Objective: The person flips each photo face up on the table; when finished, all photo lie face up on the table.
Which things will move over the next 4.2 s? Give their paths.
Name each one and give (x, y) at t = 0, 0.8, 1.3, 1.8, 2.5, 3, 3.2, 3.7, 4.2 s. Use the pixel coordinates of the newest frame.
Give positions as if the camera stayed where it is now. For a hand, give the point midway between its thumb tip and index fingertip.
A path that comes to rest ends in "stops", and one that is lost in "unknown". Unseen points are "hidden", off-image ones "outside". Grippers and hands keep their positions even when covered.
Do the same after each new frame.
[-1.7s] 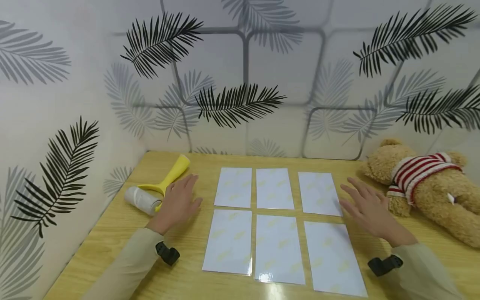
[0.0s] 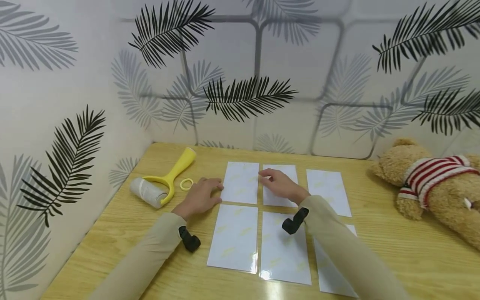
photo of a potted plant: (241, 182) (238, 174) (238, 175) (236, 170) (236, 174) (238, 177) (243, 178) (248, 174) (243, 179)
left hand: (225, 190) (225, 190) (224, 188) (219, 173) (227, 167) (244, 171) (246, 175) (244, 183) (234, 189)
right hand: (259, 173) (250, 169) (249, 169) (249, 169) (239, 170) (244, 159) (247, 159) (255, 163) (255, 174)

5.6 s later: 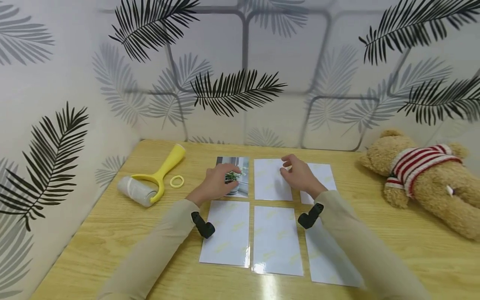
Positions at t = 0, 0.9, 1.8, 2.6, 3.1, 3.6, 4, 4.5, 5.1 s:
photo of pink flowers: (272, 179) (274, 178) (275, 171) (274, 171) (277, 173) (289, 174) (296, 174) (293, 179) (280, 180)
left hand: (241, 176) (259, 185) (258, 172) (261, 168) (271, 164) (284, 175) (287, 186) (283, 191) (271, 190)
right hand: (279, 163) (289, 165) (281, 164) (279, 169) (278, 165) (292, 159) (301, 162) (299, 171) (287, 175)

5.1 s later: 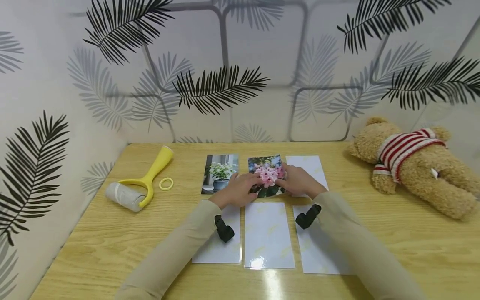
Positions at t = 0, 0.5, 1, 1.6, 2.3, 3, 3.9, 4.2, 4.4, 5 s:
left hand: (261, 186) (256, 185) (257, 181) (282, 179) (297, 185) (296, 185) (284, 161) (291, 158) (296, 160) (304, 174)
right hand: (277, 170) (271, 174) (285, 169) (316, 169) (319, 172) (316, 163) (309, 163) (298, 168) (298, 164) (309, 156)

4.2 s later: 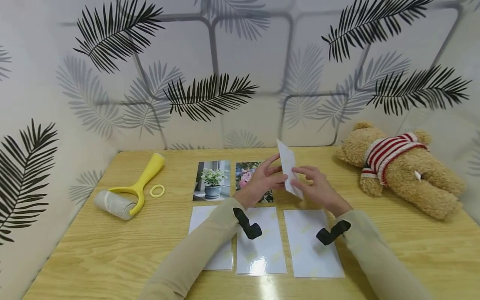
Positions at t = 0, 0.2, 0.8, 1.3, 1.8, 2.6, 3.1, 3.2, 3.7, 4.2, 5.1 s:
photo of orange maple leaves: (289, 170) (291, 173) (297, 174) (305, 178) (298, 183) (293, 181) stops
photo of red flowers: (204, 222) (204, 222) (204, 222) (204, 222) (204, 222) (204, 222) (204, 222) (204, 222) (204, 222) (204, 222) (207, 234)
left hand: (281, 163) (286, 164) (294, 178) (296, 191) (288, 193) (284, 187) (270, 185) (264, 189) (232, 208) (202, 228) (197, 238)
right hand: (289, 172) (288, 169) (299, 160) (311, 169) (306, 178) (307, 176) (300, 178) (294, 180) (260, 194) (240, 205) (228, 208)

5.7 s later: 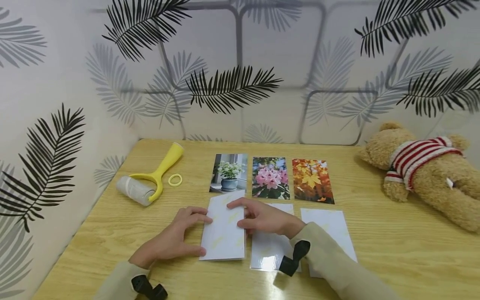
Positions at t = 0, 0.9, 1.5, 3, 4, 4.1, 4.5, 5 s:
photo of red flowers: (224, 227) (214, 221) (216, 229) (223, 234) (225, 230) stops
left hand: (214, 227) (203, 205) (210, 208) (216, 230) (235, 223) (241, 224) (261, 243) (260, 244)
right hand: (234, 210) (229, 211) (226, 203) (235, 219) (277, 206) (280, 207) (285, 209) (286, 201)

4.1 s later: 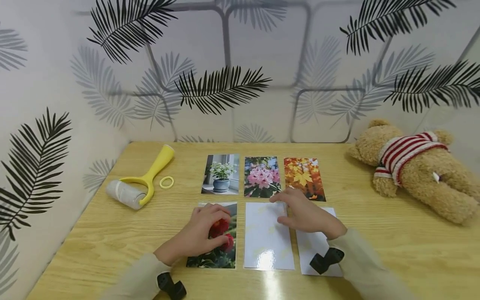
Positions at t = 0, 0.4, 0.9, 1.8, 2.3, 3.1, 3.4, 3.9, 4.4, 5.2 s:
photo of feathery reed plumes: (269, 236) (269, 236) (268, 235) (268, 226) (269, 224) (263, 227) (270, 229) (280, 241) (280, 235) (267, 237)
left hand: (233, 225) (253, 242) (253, 244) (250, 211) (248, 210) (254, 205) (259, 208) (273, 223) (278, 235) (259, 241)
right hand: (272, 206) (277, 208) (278, 200) (277, 212) (279, 211) (273, 211) (278, 207) (287, 197) (285, 208) (273, 218)

